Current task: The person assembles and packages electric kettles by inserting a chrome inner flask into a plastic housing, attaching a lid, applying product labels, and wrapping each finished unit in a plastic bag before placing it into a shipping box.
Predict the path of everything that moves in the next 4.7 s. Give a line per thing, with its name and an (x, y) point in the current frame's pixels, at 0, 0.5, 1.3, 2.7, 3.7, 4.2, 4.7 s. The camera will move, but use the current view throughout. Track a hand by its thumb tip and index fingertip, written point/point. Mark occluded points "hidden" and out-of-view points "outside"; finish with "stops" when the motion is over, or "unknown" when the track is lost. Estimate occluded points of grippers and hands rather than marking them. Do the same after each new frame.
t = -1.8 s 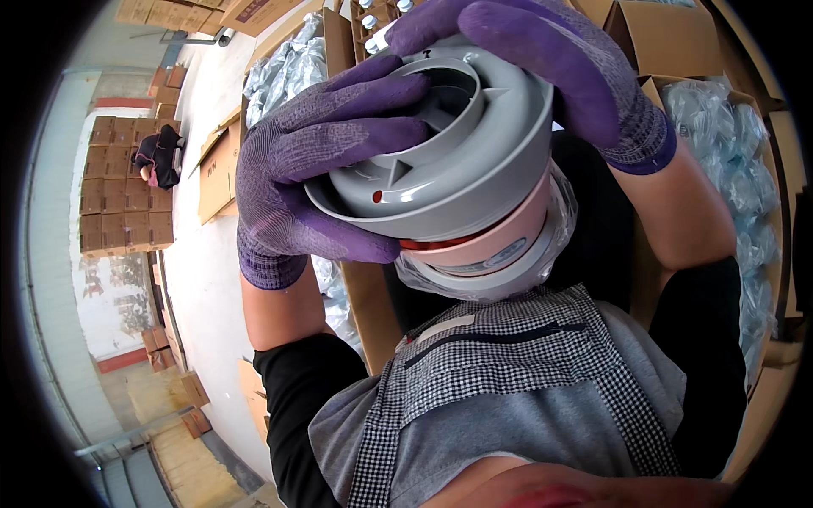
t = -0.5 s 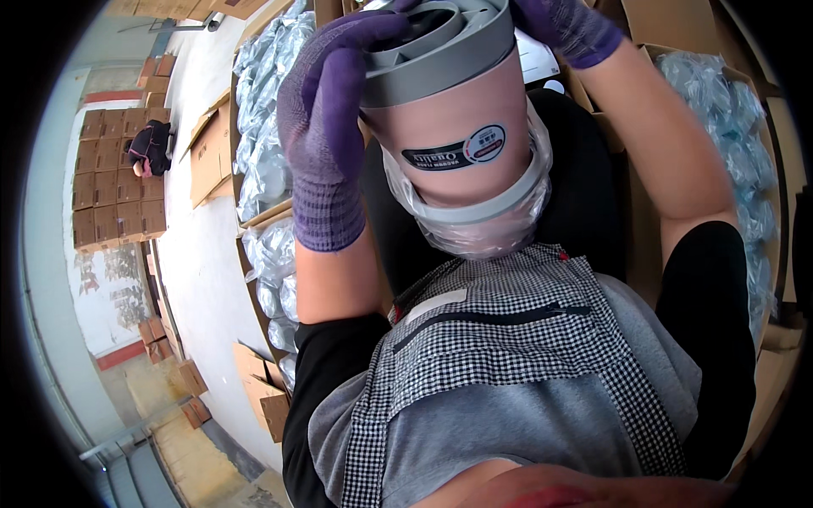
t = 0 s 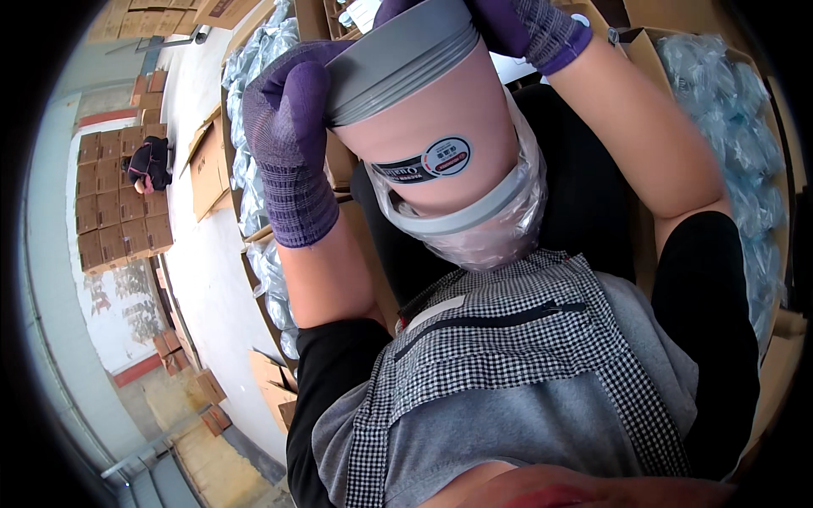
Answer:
pink thermos flask: (442, 152) (438, 158) (452, 169) (408, 184) (432, 204) (514, 218) (469, 195)
grey round thermos base cap: (400, 53) (393, 66) (410, 61) (350, 87) (446, 100) (549, 192) (546, 130)
clear plastic bag: (476, 235) (476, 235) (476, 235) (476, 235) (476, 235) (485, 227) (444, 228)
left hand: (293, 64)/(337, 47) (311, 108)/(338, 56) (390, 114)/(371, 63) (317, 82)/(321, 45) (358, 123)/(383, 86) (466, 96)/(514, 79) (396, 97)/(457, 76)
right hand: outside/(387, 10) outside/(397, 27) (389, 7)/(360, 27) (375, 56)/(397, 35) (487, 15)/(468, 54) (529, 200)/(539, 131) outside

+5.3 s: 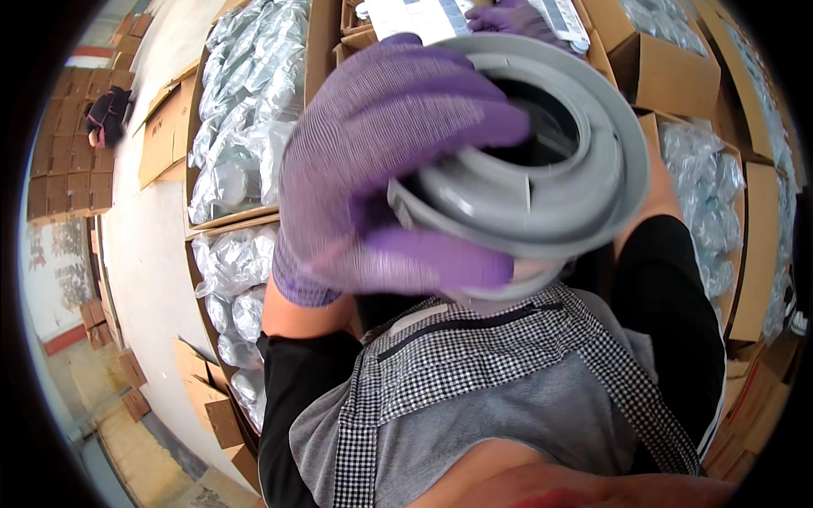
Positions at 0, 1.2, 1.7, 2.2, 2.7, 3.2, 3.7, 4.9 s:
pink thermos flask: (508, 260) (481, 223) (496, 201) (472, 195) (509, 261) (474, 237) (465, 231) (474, 228)
grey round thermos base cap: (521, 142) (487, 101) (507, 94) (466, 78) (555, 134) hidden hidden hidden
clear plastic bag: hidden (468, 267) (468, 267) (465, 258) (483, 269) (468, 230) (468, 247) (484, 256)
small scraper with taped handle: hidden (563, 228) hidden hidden hidden hidden (530, 271) hidden
left hand: (474, 277)/(466, 75) (432, 129)/(444, 90) (427, 121)/(447, 80) (339, 20)/(459, 17) (517, 215)/(539, 119) (566, 93)/(471, 75) (575, 93)/(469, 75) (579, 85)/(484, 71)
right hand: (486, 17)/(482, 26) (518, 251)/(554, 242) (623, 138)/(633, 131) (614, 202)/(585, 128) (550, 18)/(501, 35) (512, 327)/(523, 320) (511, 263)/(522, 245) (563, 270)/(556, 257)

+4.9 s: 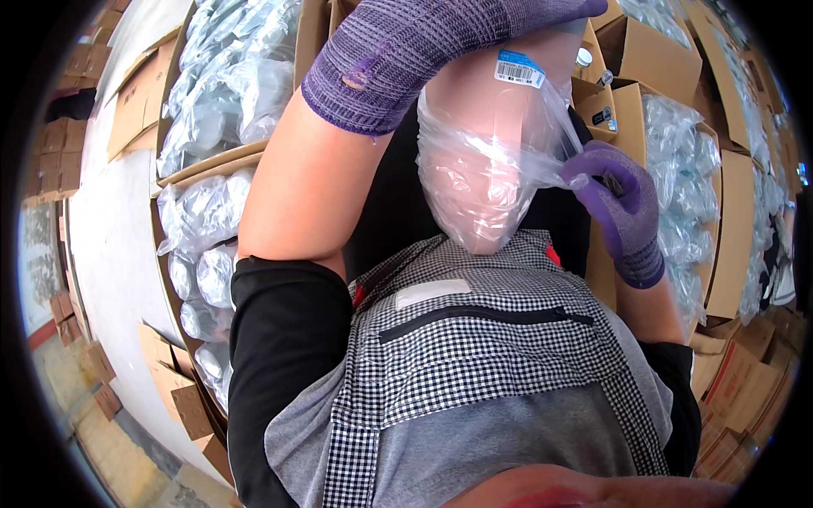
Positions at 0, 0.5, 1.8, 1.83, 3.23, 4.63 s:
pink thermos flask: (493, 127) (490, 130) (487, 127) (491, 126) (473, 150) (433, 181)
grey round thermos base cap: hidden hidden hidden hidden (564, 19) (409, 71)
clear plastic bag: (489, 178) (485, 174) (500, 159) stops
left hand: (598, 3)/outside (597, 12)/outside outside outside outside/(521, 2) (504, 34)/(482, 21)
right hand: (576, 184)/(567, 173) (560, 187)/(553, 161) (523, 84)/(548, 64) (525, 84)/(549, 65) (612, 90)/(616, 87) (524, 24)/(506, 22)

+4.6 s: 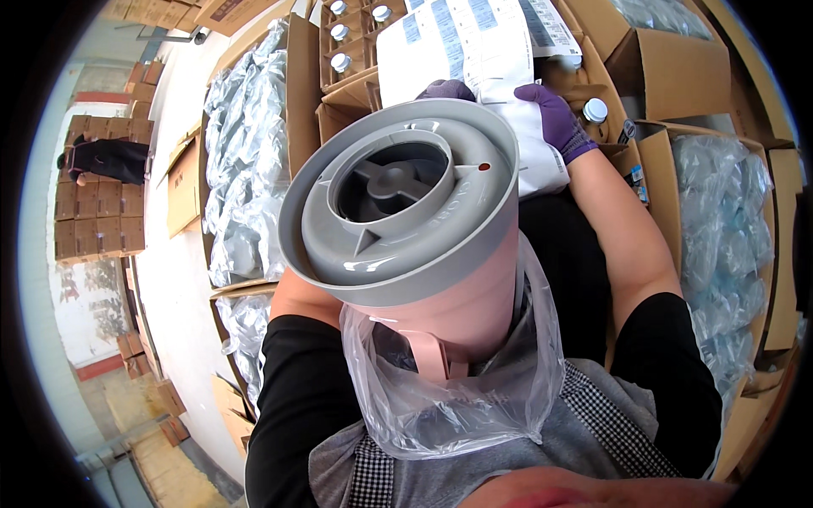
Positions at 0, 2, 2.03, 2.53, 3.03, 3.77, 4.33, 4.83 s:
pink thermos flask: (438, 311) (411, 336) (417, 320) (434, 317) (433, 306) (426, 293) (409, 308) (385, 319)
grey round thermos base cap: (398, 197) (385, 200) (400, 186) (420, 178) (428, 137) (435, 101) (447, 96) (384, 63)
small scraper with taped handle: hidden hidden hidden hidden (522, 271) (550, 192) (586, 232) (357, 248)
white sheet of labels: (464, 70) (454, 53) stops
grey and white barcode label: hidden (554, 337) (482, 349) (392, 318) (402, 280) (406, 235) (369, 305) (369, 305)
left hand: (490, 120)/(463, 107) (264, 321)/(271, 172) (281, 326)/(305, 184) (372, 364)/(352, 301) (371, 280)/(359, 262) (384, 240)/(348, 241) (310, 275)/(321, 241) (252, 237)/(252, 157)
right hand: (514, 90)/(496, 91) (636, 262)/(535, 191) (574, 312)/(514, 253) (475, 289)/(498, 274) (470, 261)/(500, 260) (500, 198)/(542, 187) (608, 153)/(516, 159) (270, 201)/(266, 195)

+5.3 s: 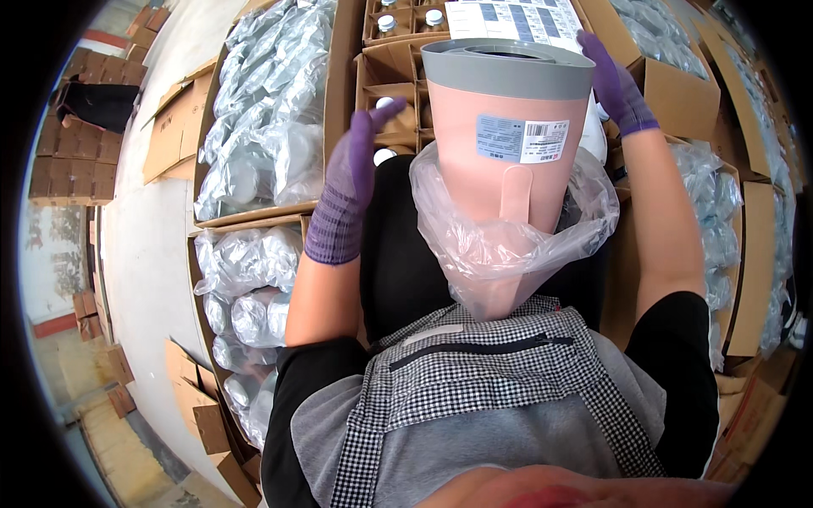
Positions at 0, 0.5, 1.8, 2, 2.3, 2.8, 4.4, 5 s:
pink thermos flask: (506, 171) (533, 314) (508, 375) (504, 360) (488, 433) (523, 410) (317, 314) (327, 327)
grey round thermos base cap: (508, 63) (554, 138) (588, 307) (586, 255) (603, 276) (640, 344) hidden hidden
clear plastic bag: (506, 251) (524, 344) (539, 377) (508, 433) (530, 439) (541, 415) (318, 325) (324, 336)
mint green thermos in clear bag: hidden hidden hidden hidden hidden hidden (274, 107) (324, 90)
left hand: (379, 118)/(400, 92) (321, 170)/(395, 131) (590, 325)/(634, 280) (508, 453)/(571, 290) (484, 447)/(525, 382) outside/(542, 503) (295, 304)/(293, 296) (322, 223)/(327, 211)
right hand: (587, 50)/(578, 44) (624, 198)/(605, 144) (608, 377)/(593, 351) (596, 381)/(595, 340) (734, 446)/(758, 323) (718, 304)/(725, 251) (335, 154)/(338, 163) (319, 124)/(323, 117)

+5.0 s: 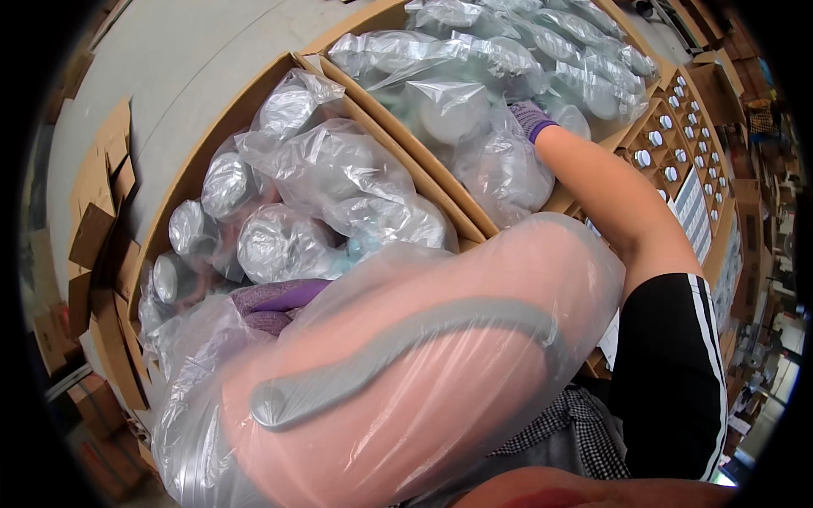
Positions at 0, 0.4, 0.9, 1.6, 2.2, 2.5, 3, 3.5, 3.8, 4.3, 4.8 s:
pink thermos flask: (406, 375) (373, 333) (462, 176) (583, 123) (576, 140) (559, 138) (605, 166) stops
grey round thermos base cap: hidden (191, 416) (271, 184) (550, 82) (540, 107) (535, 121) (562, 121) hidden hidden hidden hidden
clear plastic bag: (387, 375) (367, 331) (457, 185) (583, 123) (576, 140) (559, 138) (605, 166) stops
mint green thermos in clear bag: (553, 117) (578, 140) (707, 183) (662, 284) hidden hidden hidden (626, 447) (622, 467) (628, 460) (684, 487)
left hand: (525, 308)/(529, 293) (534, 301)/(544, 278) (507, 197)/(515, 167) (507, 129)/(506, 128) (504, 142)/(503, 131) (498, 162)/(493, 152) (544, 96)/(534, 82) (663, 415)/(678, 402) (697, 458)/(676, 424) (659, 402)/(653, 387) (641, 501)/(664, 457)
right hand: (502, 119)/(506, 115) (561, 126)/(550, 101) (747, 220)/(745, 205) (662, 356)/(664, 339) unknown

